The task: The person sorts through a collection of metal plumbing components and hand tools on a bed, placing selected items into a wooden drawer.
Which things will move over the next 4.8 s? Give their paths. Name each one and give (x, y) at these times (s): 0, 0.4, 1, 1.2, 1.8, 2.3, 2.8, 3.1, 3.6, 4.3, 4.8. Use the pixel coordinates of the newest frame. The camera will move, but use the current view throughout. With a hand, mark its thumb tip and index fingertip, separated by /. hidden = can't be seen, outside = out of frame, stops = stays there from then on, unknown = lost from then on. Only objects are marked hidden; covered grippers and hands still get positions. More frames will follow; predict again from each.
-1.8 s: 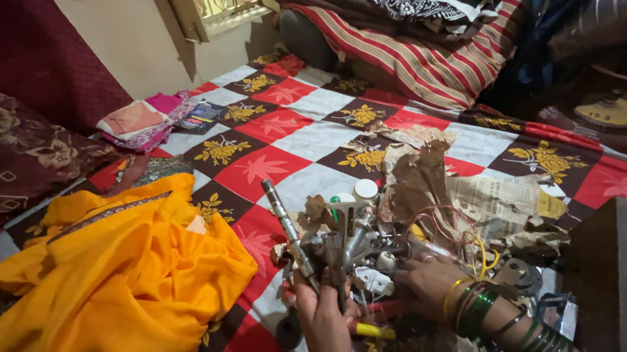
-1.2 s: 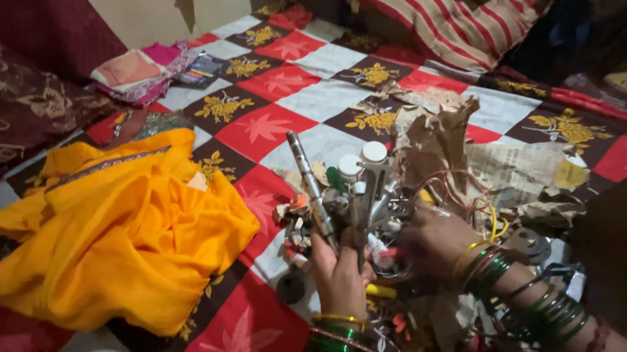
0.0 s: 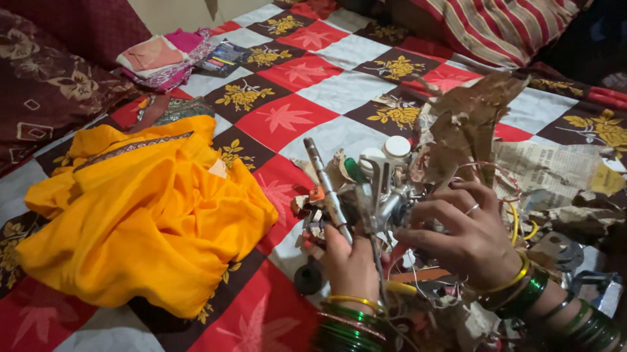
chrome door bolt rod: (328, 192) (325, 198) (329, 194) (324, 195) (315, 186) (351, 182) (370, 169) (471, 138) outside outside outside
bunch of metal tools and chrome tap: (372, 203) (364, 205) (372, 209) (370, 210) (364, 201) (391, 206) (408, 194) (495, 181) outside outside outside
red-handled knife: (397, 254) (393, 261) (411, 232) (394, 233) (393, 232) (414, 215) (440, 199) (570, 215) outside outside outside
yellow wire: (516, 223) (516, 223) (505, 233) (500, 236) (515, 229) stops
tangle of red and white wire: (480, 181) (481, 181) (472, 182) (488, 179) (469, 186) stops
left hand: (362, 225)/(355, 222) (347, 229)/(322, 219) (353, 230)/(333, 224) (353, 226)/(337, 224) (348, 226)/(333, 226) (382, 225)/(363, 214) (395, 215)/(367, 195) (480, 213)/(432, 187) outside outside outside
right hand: (414, 243)/(398, 234) (415, 272)/(387, 244) (477, 184)/(464, 168) (507, 167)/(506, 154) (412, 237)/(404, 197) (416, 222)/(404, 196) (429, 204)/(410, 177) (550, 203)/(500, 158) outside outside outside

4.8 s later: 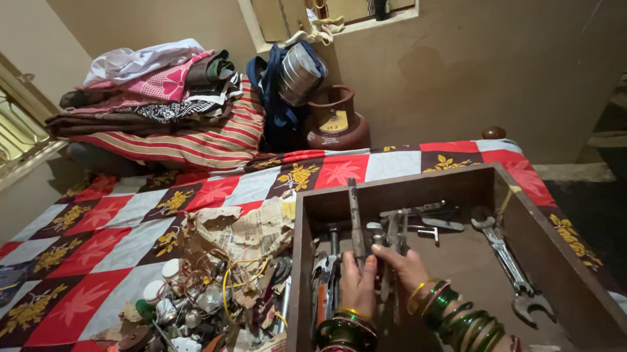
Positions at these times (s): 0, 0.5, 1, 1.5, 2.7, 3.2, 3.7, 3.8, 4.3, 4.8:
chrome door bolt rod: (357, 225) (343, 225) (392, 244) (407, 220) (407, 263) (409, 268) (398, 271) stops
bunch of metal tools and chrome tap: (389, 244) (409, 236) (453, 213) (461, 212) (452, 214) (452, 214) (438, 215) (428, 222) (411, 239) (424, 226)
red-handled knife: (400, 269) (404, 276) hidden hidden (439, 261) (438, 263) (454, 247) (447, 260) (428, 272) (428, 264)
left hand: (373, 255)/(364, 256) (360, 255)/(358, 255) (392, 271)/(389, 279) (398, 250)/(390, 248) (386, 273)/(406, 261) (393, 276)/(414, 261) (395, 238)/(401, 214) (392, 243)/(397, 228) (392, 246)/(386, 223) (382, 230)/(384, 218)
right hand: (376, 247)/(375, 257) (398, 227)/(393, 240) (436, 215)/(436, 230) (439, 215)/(441, 218) (437, 214)/(434, 232) (434, 213)/(434, 232) (426, 218)/(430, 229) (420, 229)/(421, 236) (402, 241)/(401, 245) (413, 232)/(415, 237)

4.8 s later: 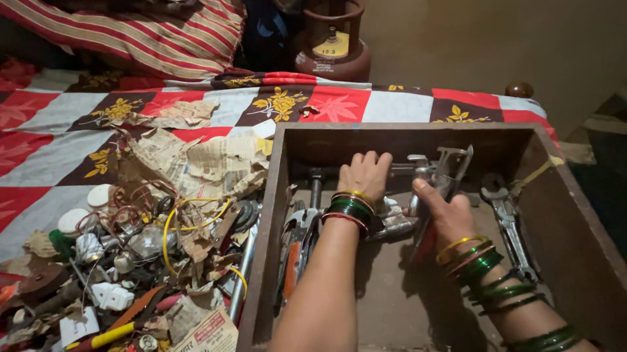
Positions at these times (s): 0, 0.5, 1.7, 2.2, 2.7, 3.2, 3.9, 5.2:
bunch of metal tools and chrome tap: (436, 181) (474, 165) (446, 160) (402, 178) (390, 180) (384, 185) (386, 189) (390, 186)
red-handled knife: (431, 225) (428, 222) (431, 183) (399, 193) (399, 194) (408, 194) (404, 180) (402, 180)
left hand: (380, 177)/(385, 163) (379, 176)/(381, 167) (362, 217)/(379, 174) (371, 195)/(371, 165) (367, 158)/(353, 154) (364, 200)/(350, 193) (351, 194)/(351, 174) (360, 170)/(352, 155)
right hand: (422, 186)/(421, 191) (430, 178)/(423, 182) (407, 183)/(403, 189) (407, 214)/(395, 185) (395, 220)/(380, 205) (393, 211)/(370, 205) (397, 196)/(394, 176) (406, 189)/(400, 173)

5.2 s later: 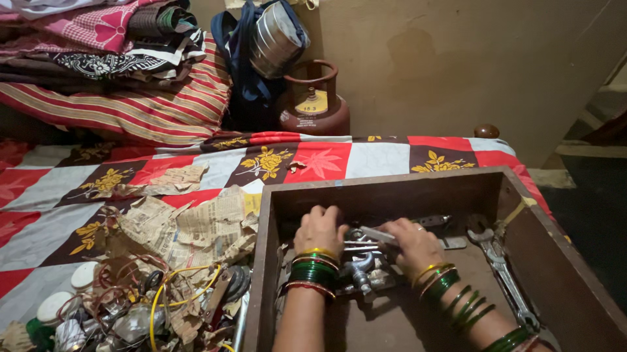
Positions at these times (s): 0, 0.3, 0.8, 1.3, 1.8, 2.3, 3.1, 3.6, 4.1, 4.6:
red-handled knife: (384, 237) (386, 231) (376, 224) (375, 221) (395, 212) (376, 220) (366, 218) (363, 224) stops
left hand: (342, 232)/(333, 217) (363, 229)/(373, 204) (379, 237)/(367, 218) (342, 216)/(333, 222) (326, 227)/(317, 231) (349, 223)/(356, 189) (331, 216)/(331, 217) (326, 219)/(326, 210) (214, 265)/(199, 243) outside/(136, 342)
right hand: (389, 246)/(380, 230) (401, 244)/(386, 222) (388, 242)/(376, 211) (380, 233)/(379, 220) (393, 224)/(400, 219) (394, 241)/(378, 216) (402, 245)/(377, 211) (396, 245)/(370, 206) (299, 253)/(275, 240) (260, 302)/(254, 293)

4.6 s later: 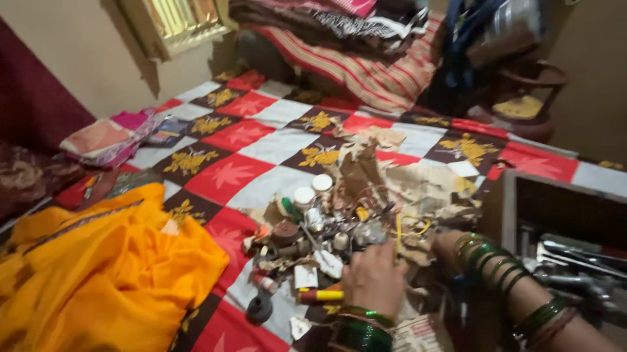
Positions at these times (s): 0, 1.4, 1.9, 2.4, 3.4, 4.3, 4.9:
green-handled screwdriver: (290, 208) (290, 208) (290, 208) (290, 208) (290, 208) (290, 208) (272, 279)
yellow wire: (400, 231) (400, 231) (400, 231) (400, 231) (378, 238) (431, 209) (431, 209)
left hand: (403, 268)/(391, 246) (382, 279)/(371, 255) (388, 270)/(379, 249) (388, 264)/(379, 237) (340, 248)/(328, 229) (334, 243)/(327, 232) (326, 253)/(319, 234)
right hand: (449, 271)/(442, 261) (400, 283)/(394, 262) (394, 310)/(389, 283) (364, 317)/(362, 293) (376, 302)/(364, 275) (334, 265)/(334, 253) (361, 220)/(353, 212)

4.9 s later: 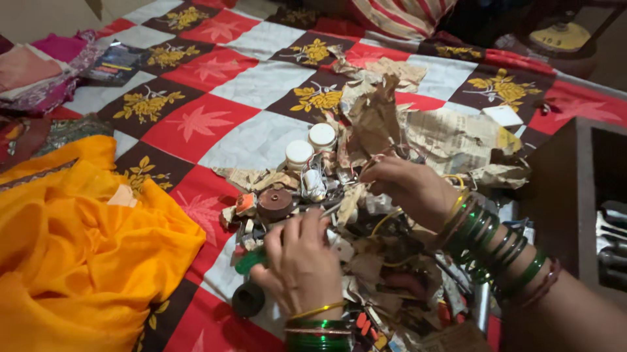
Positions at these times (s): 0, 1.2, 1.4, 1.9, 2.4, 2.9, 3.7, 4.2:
thin metal file: (331, 210) (329, 173) (330, 173) (329, 173) (327, 176) (332, 173) (341, 181) (317, 175)
dark rusty pipe with knob end: hidden hidden hidden hidden (365, 196) (359, 195) (341, 167) (373, 156)
tangle of red and white wire: (377, 168) (382, 164) (385, 160) (398, 157) (421, 152) (421, 152) hidden hidden
crumpled brown paper: (372, 119) (372, 119) (372, 119) (369, 118) (392, 104) stops
left hand: (327, 233)/(316, 207) (325, 215)/(326, 216) (327, 215)/(325, 214) (327, 217)/(327, 215) (326, 218)/(325, 211) (333, 217)/(332, 210) (343, 218)/(341, 214) (319, 221)/(315, 213)
right hand: (376, 188)/(364, 176) (378, 186)/(380, 174) (359, 222)/(351, 181) (394, 164)/(392, 152) (398, 199)/(399, 185) (393, 203)/(376, 183) (385, 153)/(365, 142) (433, 134)/(425, 99)

